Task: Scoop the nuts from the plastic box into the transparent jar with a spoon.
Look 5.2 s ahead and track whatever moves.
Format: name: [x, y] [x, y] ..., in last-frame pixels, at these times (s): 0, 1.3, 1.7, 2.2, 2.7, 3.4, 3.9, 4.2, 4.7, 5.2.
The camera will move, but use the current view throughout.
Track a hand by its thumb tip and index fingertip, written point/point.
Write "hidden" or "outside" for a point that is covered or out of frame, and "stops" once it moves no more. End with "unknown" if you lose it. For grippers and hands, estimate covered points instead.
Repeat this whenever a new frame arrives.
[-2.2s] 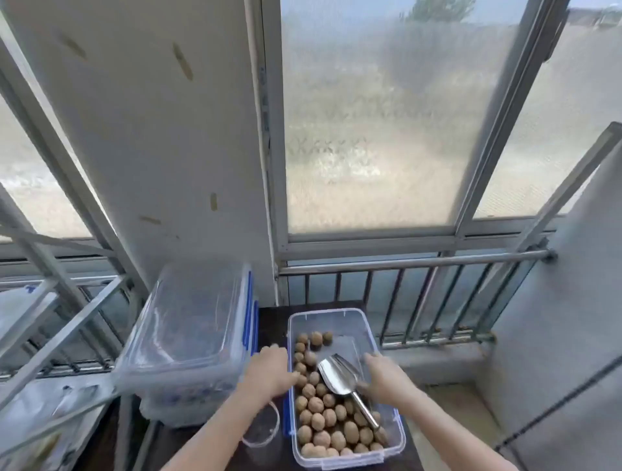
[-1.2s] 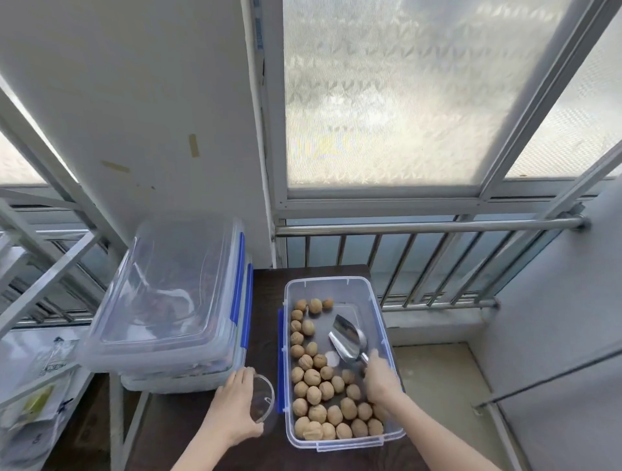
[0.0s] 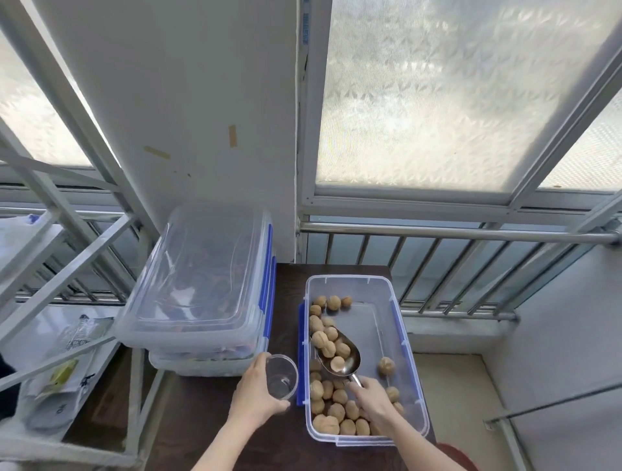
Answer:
metal scoop: [342, 358] [366, 357] [386, 345] [385, 390] [349, 400] [358, 377] [373, 363] [348, 363] [349, 380] [383, 391]
transparent jar: [278, 380] [300, 373] [293, 370] [292, 373] [290, 372] [284, 361] [294, 361] [301, 364] [293, 401] [291, 372]
left hand: [293, 404]/[274, 356] [323, 395]/[304, 346] [317, 391]/[295, 349] [315, 396]/[294, 351] [313, 396]/[290, 351] [309, 383]/[283, 342] [321, 388]/[295, 341] [323, 392]/[300, 339] [318, 427]/[297, 377] [316, 396]/[288, 349]
right hand: [349, 387]/[353, 395] [403, 363]/[423, 378] [411, 358]/[404, 354] [413, 388]/[418, 394] [370, 407]/[381, 428] [381, 406]/[392, 413] [407, 396]/[419, 402] [392, 377]/[412, 380] [381, 378]/[407, 389] [397, 390]/[394, 386]

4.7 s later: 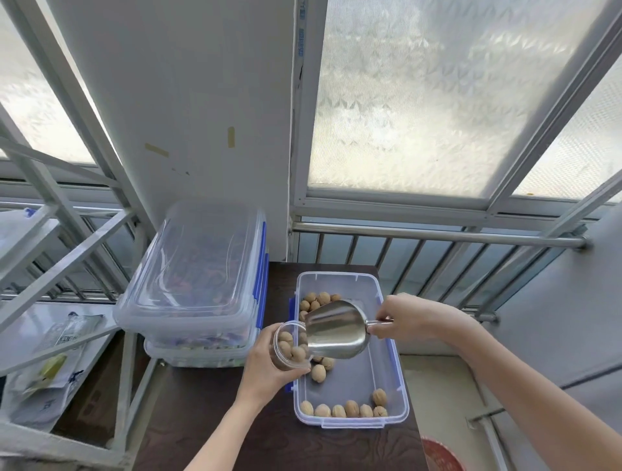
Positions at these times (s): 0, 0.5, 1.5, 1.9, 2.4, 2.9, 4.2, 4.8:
metal scoop: [340, 329] [370, 348] [353, 367] [333, 365] [344, 356] [365, 343] [381, 335] [332, 321]
transparent jar: [290, 348] [289, 323] [292, 323] [290, 322] [287, 313] [288, 314] [292, 315] [286, 315]
left hand: [311, 372]/[293, 330] [310, 347]/[285, 308] [313, 343]/[289, 307] [311, 343]/[285, 306] [308, 333]/[283, 299] [309, 334]/[283, 299] [311, 336]/[288, 301] [307, 331]/[280, 301]
right hand: [368, 327]/[391, 338] [382, 347]/[380, 345] [374, 368]/[383, 378] [352, 369]/[364, 382] [367, 374]/[375, 380] [392, 369]/[399, 374] [402, 341]/[408, 349] [345, 336]/[345, 347]

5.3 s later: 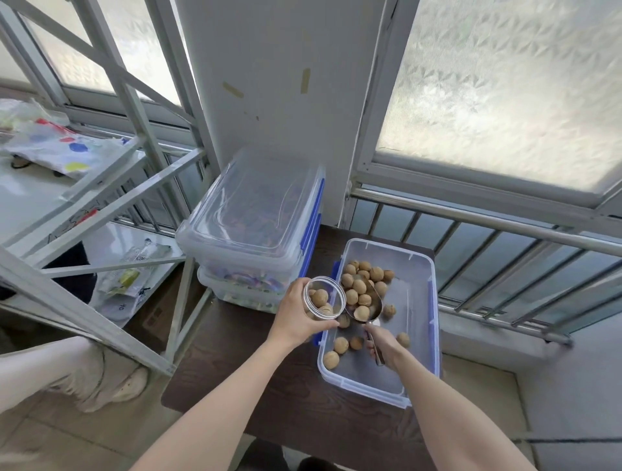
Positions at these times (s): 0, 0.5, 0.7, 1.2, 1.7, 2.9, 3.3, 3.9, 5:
metal scoop: [366, 306] [390, 300] [402, 300] [393, 289] [394, 293] [377, 329] [375, 328] [387, 310] [382, 301]
transparent jar: [322, 300] [331, 287] [332, 287] [340, 285] [338, 287] [297, 314] [280, 317] [296, 306] [326, 292]
left hand: [339, 325]/[317, 285] [348, 314]/[326, 271] [349, 314]/[330, 273] [350, 313]/[341, 270] [353, 314]/[343, 271] [319, 338]/[296, 299] [301, 334]/[276, 301] [315, 330]/[295, 288] [346, 320]/[334, 277]
right hand: [365, 329]/[369, 338] [397, 333]/[403, 343] [419, 335]/[428, 346] [429, 307]/[442, 319] [431, 316]/[440, 328] [380, 356]/[380, 365] [377, 366]/[375, 369] [395, 352]/[396, 351] [426, 327]/[429, 336]

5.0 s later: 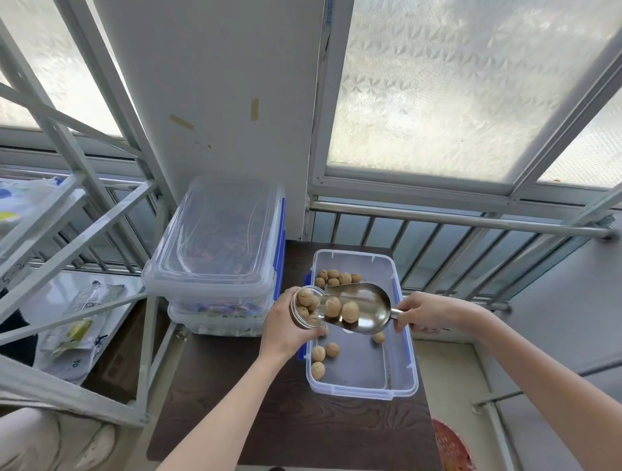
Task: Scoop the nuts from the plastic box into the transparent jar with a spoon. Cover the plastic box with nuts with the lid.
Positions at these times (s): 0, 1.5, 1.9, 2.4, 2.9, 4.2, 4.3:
metal scoop: [360, 308] [360, 334] stops
transparent jar: [307, 309] [277, 341] stops
clear plastic lid: [217, 235] [217, 235] [217, 235] [217, 235] [217, 235] [337, 260] [358, 293]
left hand: [329, 331]/[312, 293] [299, 361]/[272, 326] [303, 357]/[275, 324] [302, 360]/[275, 323] [216, 255]/[209, 246] [305, 300]/[271, 267] [334, 331]/[297, 297]
right hand: [399, 324]/[403, 331] [359, 367]/[366, 365] [359, 355]/[363, 361] [362, 367]/[363, 365] [311, 271]/[315, 269] [375, 293]/[392, 273] [400, 324]/[414, 304]

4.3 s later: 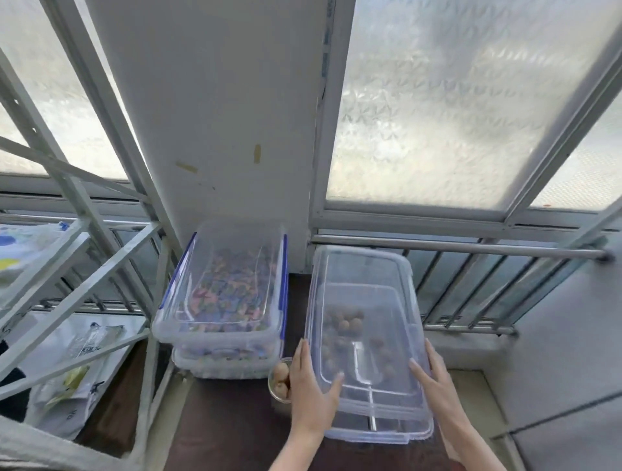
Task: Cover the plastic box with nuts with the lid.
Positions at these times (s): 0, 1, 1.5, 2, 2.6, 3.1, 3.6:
clear plastic lid: [365, 330] [368, 356] [371, 358] [374, 357] [376, 358] [371, 358] [370, 358]
left hand: [344, 373]/[304, 337] [351, 400]/[311, 371] [348, 399]/[308, 371] [331, 368]/[299, 371] [339, 384]/[312, 369] [331, 382]/[310, 366] [332, 382]/[314, 352]
right hand: [410, 361]/[422, 339] [409, 383]/[421, 362] [407, 388]/[420, 371] [412, 385]/[424, 370] [419, 384]/[430, 367] [413, 383]/[425, 365] [412, 382]/[426, 368]

